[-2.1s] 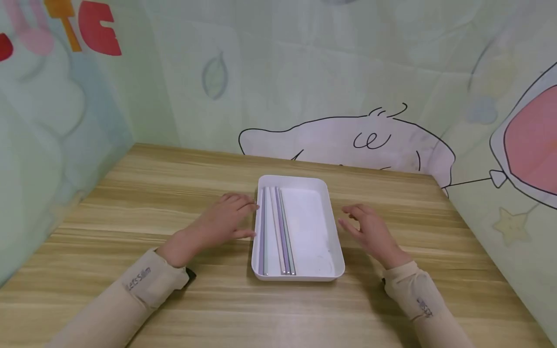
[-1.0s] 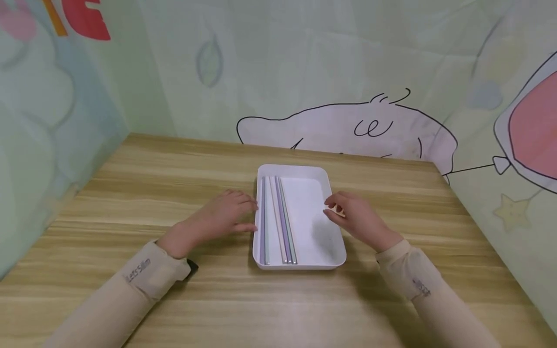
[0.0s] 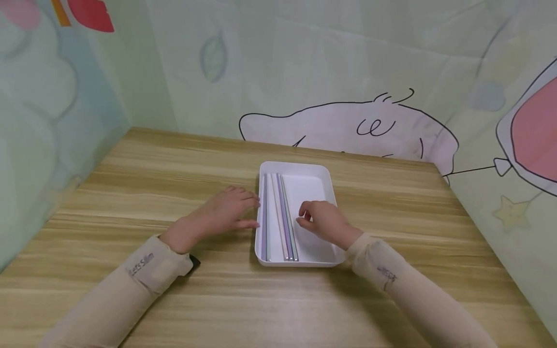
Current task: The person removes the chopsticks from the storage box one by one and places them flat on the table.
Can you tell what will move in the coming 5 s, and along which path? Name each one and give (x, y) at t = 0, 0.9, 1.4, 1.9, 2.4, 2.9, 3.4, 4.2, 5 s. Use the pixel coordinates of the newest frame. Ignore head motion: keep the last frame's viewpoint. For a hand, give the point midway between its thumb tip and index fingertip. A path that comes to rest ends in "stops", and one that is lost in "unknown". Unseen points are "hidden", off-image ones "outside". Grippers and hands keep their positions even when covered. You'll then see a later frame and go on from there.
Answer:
cream chopstick: (290, 217) (289, 216) (292, 217) (296, 217) (302, 214) (322, 206) (340, 203) (344, 213) (340, 214)
right hand: (290, 218) (286, 223) (287, 225) (290, 225) (295, 220) (312, 214) (331, 210) (334, 218) (332, 218)

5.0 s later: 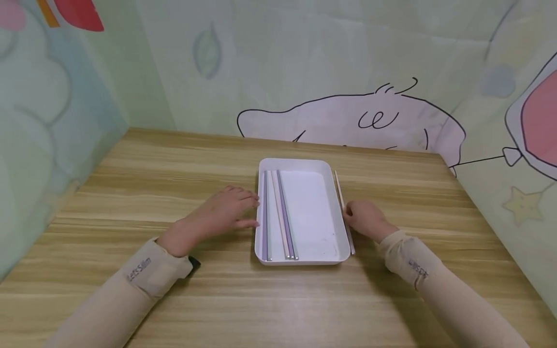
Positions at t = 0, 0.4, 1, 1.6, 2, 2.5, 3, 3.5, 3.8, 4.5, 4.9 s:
pale green chopstick: (288, 215) (288, 215) (288, 215) (288, 215) (288, 215) (288, 215) (290, 214) (293, 215) (295, 216) (306, 208) (316, 203)
right hand: (335, 216) (338, 210) (321, 204) (295, 213) (290, 220) (287, 223) (283, 222) (287, 225) (289, 224) (299, 216) (308, 211)

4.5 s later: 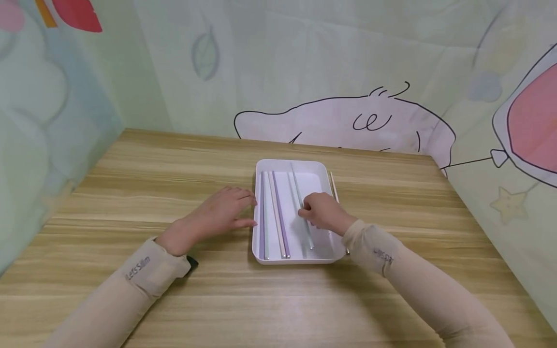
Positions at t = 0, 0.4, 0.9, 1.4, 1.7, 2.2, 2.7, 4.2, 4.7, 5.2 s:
pale green chopstick: (301, 206) (310, 202) (328, 199) (340, 201) (344, 206) (347, 210) stops
right hand: (294, 214) (302, 209) (321, 208) (333, 210) (337, 213) (338, 219) (338, 220) (338, 209) (325, 202) (302, 205)

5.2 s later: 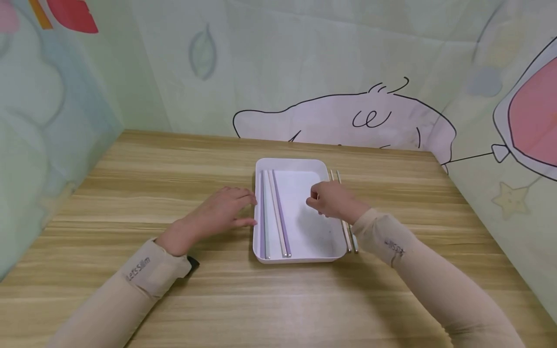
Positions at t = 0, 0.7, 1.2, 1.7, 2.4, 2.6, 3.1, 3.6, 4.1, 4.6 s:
purple chopstick: (281, 213) (281, 213) (281, 213) (281, 212) (282, 212) (283, 212) (284, 209) (289, 206) (302, 204) (316, 202)
right hand: (302, 204) (287, 213) (285, 213) (275, 215) (274, 216) (274, 215) (274, 214) (281, 212) (293, 209) (307, 208)

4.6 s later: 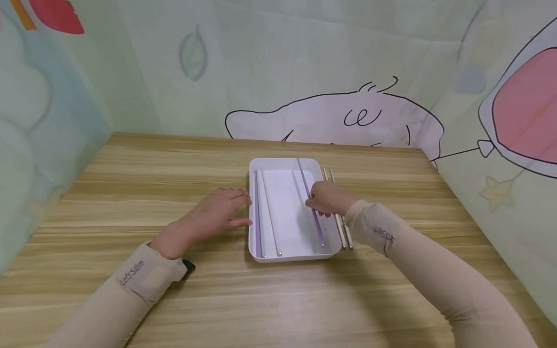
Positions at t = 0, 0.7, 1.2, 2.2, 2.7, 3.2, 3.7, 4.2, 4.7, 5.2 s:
purple chopstick: (310, 201) (328, 201) (339, 205) (349, 207) stops
right hand: (301, 207) (320, 207) (329, 208) (340, 213) (340, 213) (340, 210) (335, 198) (318, 193) (291, 198) (270, 211)

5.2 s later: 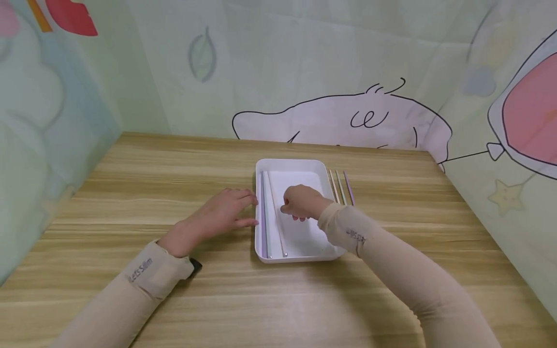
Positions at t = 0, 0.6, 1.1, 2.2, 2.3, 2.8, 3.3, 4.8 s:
pale pink chopstick: (277, 213) (276, 213) (278, 212) (291, 207) (293, 207) (304, 204) (313, 200) (345, 202)
right hand: (276, 211) (270, 216) (271, 216) (284, 211) (286, 210) (295, 209) (305, 206) (339, 207)

